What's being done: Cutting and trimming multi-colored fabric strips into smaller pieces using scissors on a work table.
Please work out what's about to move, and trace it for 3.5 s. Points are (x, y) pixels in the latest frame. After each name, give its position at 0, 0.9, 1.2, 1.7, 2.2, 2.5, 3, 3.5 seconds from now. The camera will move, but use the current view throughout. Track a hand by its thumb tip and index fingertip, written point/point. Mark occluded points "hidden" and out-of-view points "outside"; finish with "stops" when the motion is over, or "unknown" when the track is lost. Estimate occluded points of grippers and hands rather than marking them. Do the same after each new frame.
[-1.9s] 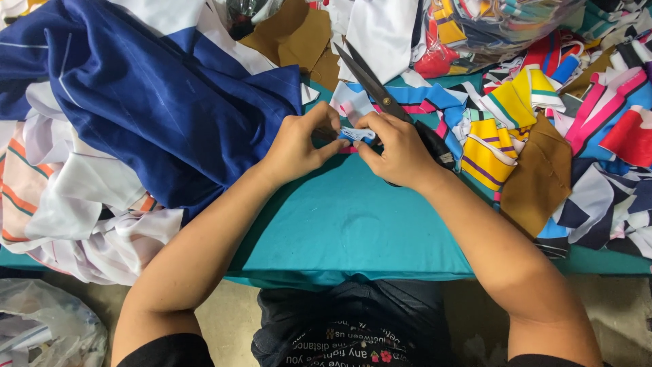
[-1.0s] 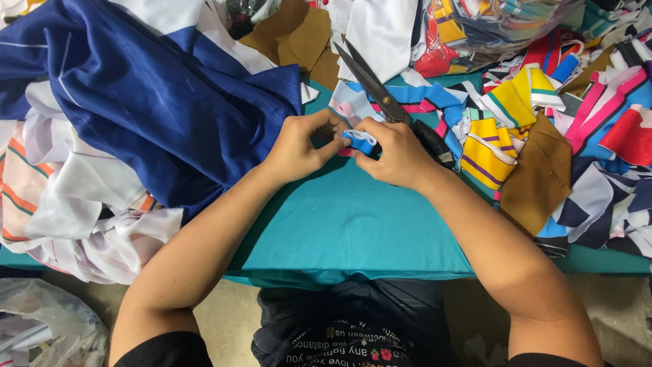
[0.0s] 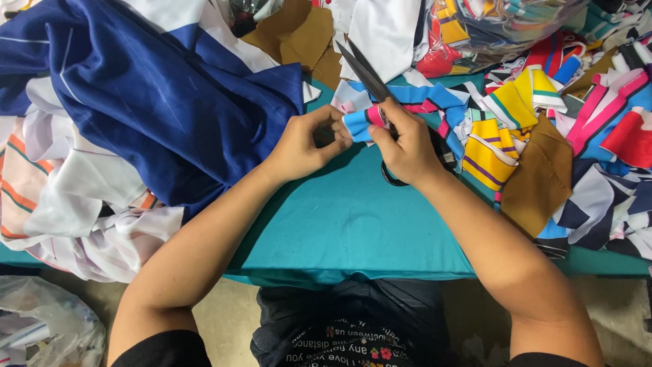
small roll of blue and pink fabric: (363, 123) (356, 131) (356, 134) (354, 139) (353, 140) (359, 145) (351, 140) (353, 132)
left hand: (351, 143)/(351, 131) (347, 141)/(349, 132) (350, 143)/(353, 134) (347, 142)/(357, 128) (343, 140)/(349, 128) (345, 145)/(353, 137) (345, 142)/(349, 131) (355, 129)/(355, 128)
right hand: (370, 123)/(371, 125) (362, 139)/(355, 134) (362, 140)/(356, 130) (359, 142)/(355, 131) (366, 138)/(354, 128) (365, 141)/(355, 133) (356, 147)/(353, 135) (361, 135)/(354, 130)

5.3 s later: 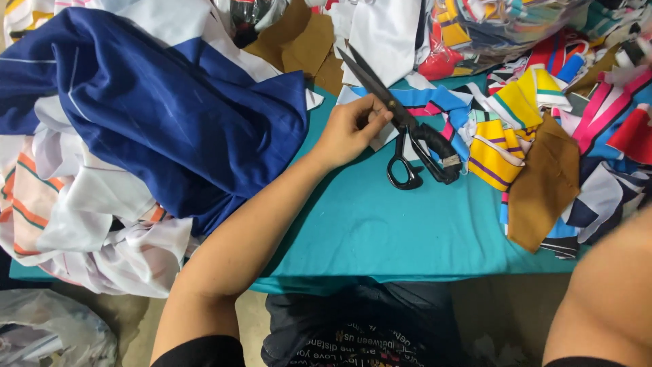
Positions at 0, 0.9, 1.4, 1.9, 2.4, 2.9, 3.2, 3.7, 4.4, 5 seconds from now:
long blue, pink and white fabric strip: (419, 102) (419, 102) (419, 102) (406, 99) (423, 110) (426, 115) (399, 104) (368, 112) (384, 124) (390, 195)
large black tailor's scissors: (395, 109) (395, 109) (395, 109) (395, 109) (395, 109) (395, 109) (392, 113) (389, 111) (418, 105) (443, 97)
left hand: (389, 116)/(383, 124) (388, 130)/(379, 136) (400, 124)/(397, 133) (443, 131)/(441, 125) (482, 167)/(480, 159) (422, 160)/(431, 145) (361, 131)/(365, 121) (337, 94)/(343, 108) (321, 84)/(311, 105) (382, 193)/(381, 184)
right hand: (548, 79)/(567, 55) (546, 198)/(533, 177) (486, 197)/(500, 179) (488, 197)/(500, 181) (489, 196)/(501, 181) (488, 196)/(502, 179) (408, 146)/(418, 120) (388, 139)/(403, 114) (424, 117)/(443, 112) (447, 113)/(459, 97)

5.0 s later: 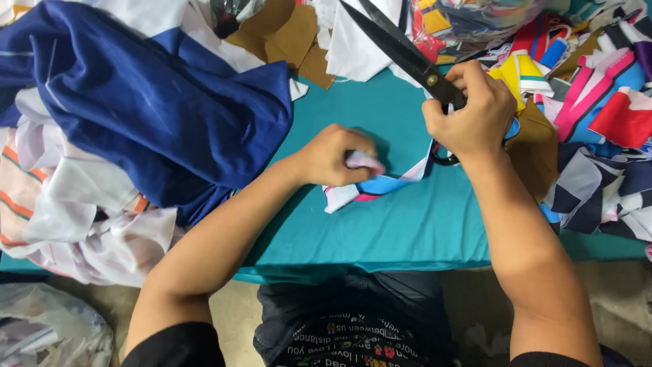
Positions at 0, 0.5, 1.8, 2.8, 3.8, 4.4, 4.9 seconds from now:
long blue, pink and white fabric strip: (383, 183) (370, 198) (385, 149) (364, 137) (394, 106) (340, 111) (364, 100)
large black tailor's scissors: (436, 84) (402, 106) (453, 91) (400, 93) (386, 94) stops
left hand: (376, 182)/(374, 172) (342, 221)/(354, 224) (394, 174)/(400, 136) (356, 111)/(364, 105) (374, 130)/(372, 108) (327, 84)/(344, 59) (354, 107)/(371, 77)
right hand: (440, 100)/(452, 83) (415, 119)/(421, 101) (440, 98)/(428, 80) (405, 105)/(400, 80) (435, 78)/(415, 63) (361, 123)/(350, 99) (356, 116)/(357, 122)

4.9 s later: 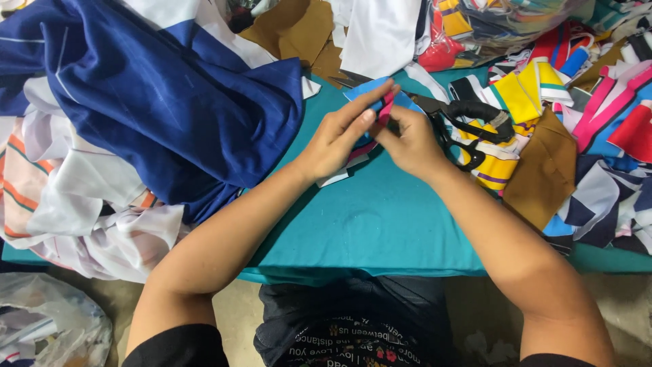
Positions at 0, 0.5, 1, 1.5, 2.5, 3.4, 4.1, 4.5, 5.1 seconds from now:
long blue, pink and white fabric strip: (381, 103) (384, 106) (422, 92) (399, 110) (421, 125) (352, 152) (343, 163) (347, 153) (348, 142)
left hand: (372, 110)/(391, 80) (346, 106)/(363, 83) (402, 166)/(397, 172) (391, 122)/(372, 54) (388, 134)/(381, 131) (327, 73)/(334, 71) (317, 71)/(326, 71) (313, 75)/(321, 71) (328, 69)/(332, 83)
right hand: (371, 119)/(372, 125) (405, 119)/(390, 111) (447, 42)/(433, 5) (405, 99)/(385, 81) (429, 103)/(420, 62) (367, 176)/(344, 167) (343, 198)/(327, 179) (356, 166)/(348, 167) (352, 168)/(358, 162)

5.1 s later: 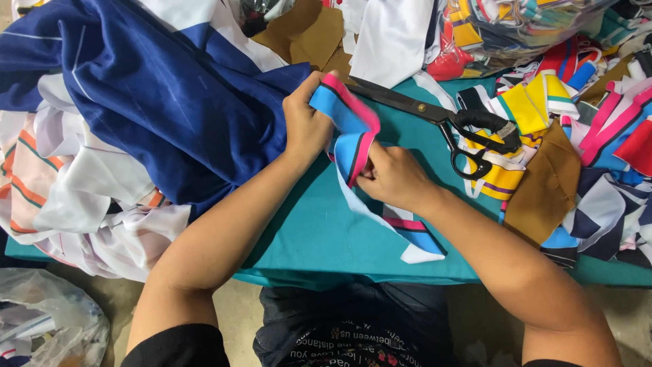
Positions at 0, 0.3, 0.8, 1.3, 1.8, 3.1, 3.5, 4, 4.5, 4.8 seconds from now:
long blue, pink and white fabric strip: (354, 148) (358, 132) (365, 133) (363, 138) (355, 142) (376, 141) (361, 119) (360, 120) (386, 135) (385, 138)
left hand: (338, 76)/(341, 89) (314, 72)/(328, 85) (303, 65)/(317, 90) (295, 65)/(314, 82) (326, 83)/(337, 80) (335, 84)/(351, 104) (290, 41)/(322, 58) (281, 79)/(303, 56) (346, 146)/(371, 107) (345, 126)/(352, 119)
right hand: (357, 174)/(363, 167) (368, 153)/(373, 124) (386, 136)/(379, 136) (378, 149)/(364, 152) (371, 149)/(371, 120) (369, 146)/(383, 151) (373, 153)/(390, 147) (396, 148)/(398, 153) (387, 142)/(395, 142) (388, 149)/(405, 157)

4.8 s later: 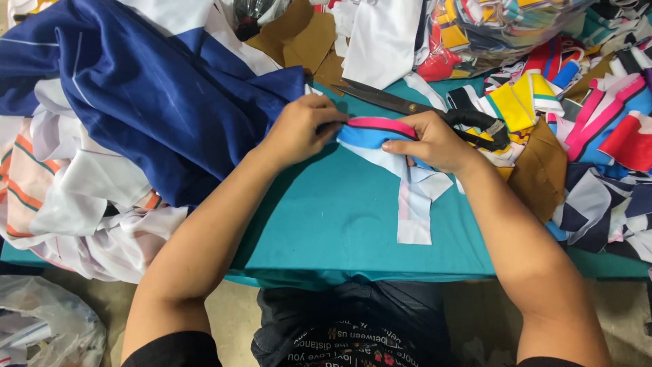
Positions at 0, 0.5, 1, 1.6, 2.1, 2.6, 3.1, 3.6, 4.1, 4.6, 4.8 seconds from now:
long blue, pink and white fabric strip: (379, 138) (381, 151) (363, 144) (368, 154) (365, 156) (362, 158) (360, 150) (369, 145) (358, 135) (360, 130) (364, 140)
left hand: (340, 127)/(346, 120) (365, 143)/(374, 124) (315, 100)/(321, 109) (348, 128)/(350, 128) (344, 134)/(347, 137) (364, 149)/(372, 141) (359, 150)/(359, 143) (375, 137)/(379, 141) (339, 117)/(333, 124) (357, 126)/(365, 128) (363, 136)/(375, 136)
right hand: (382, 148)/(398, 156) (385, 143)/(400, 162) (386, 148)/(390, 158) (383, 150)/(394, 161) (377, 150)/(380, 159) (377, 151)/(374, 153) (374, 152)/(373, 149) (381, 138)/(380, 133) (379, 141)/(376, 132) (384, 132)/(374, 125) (387, 135)/(373, 122)

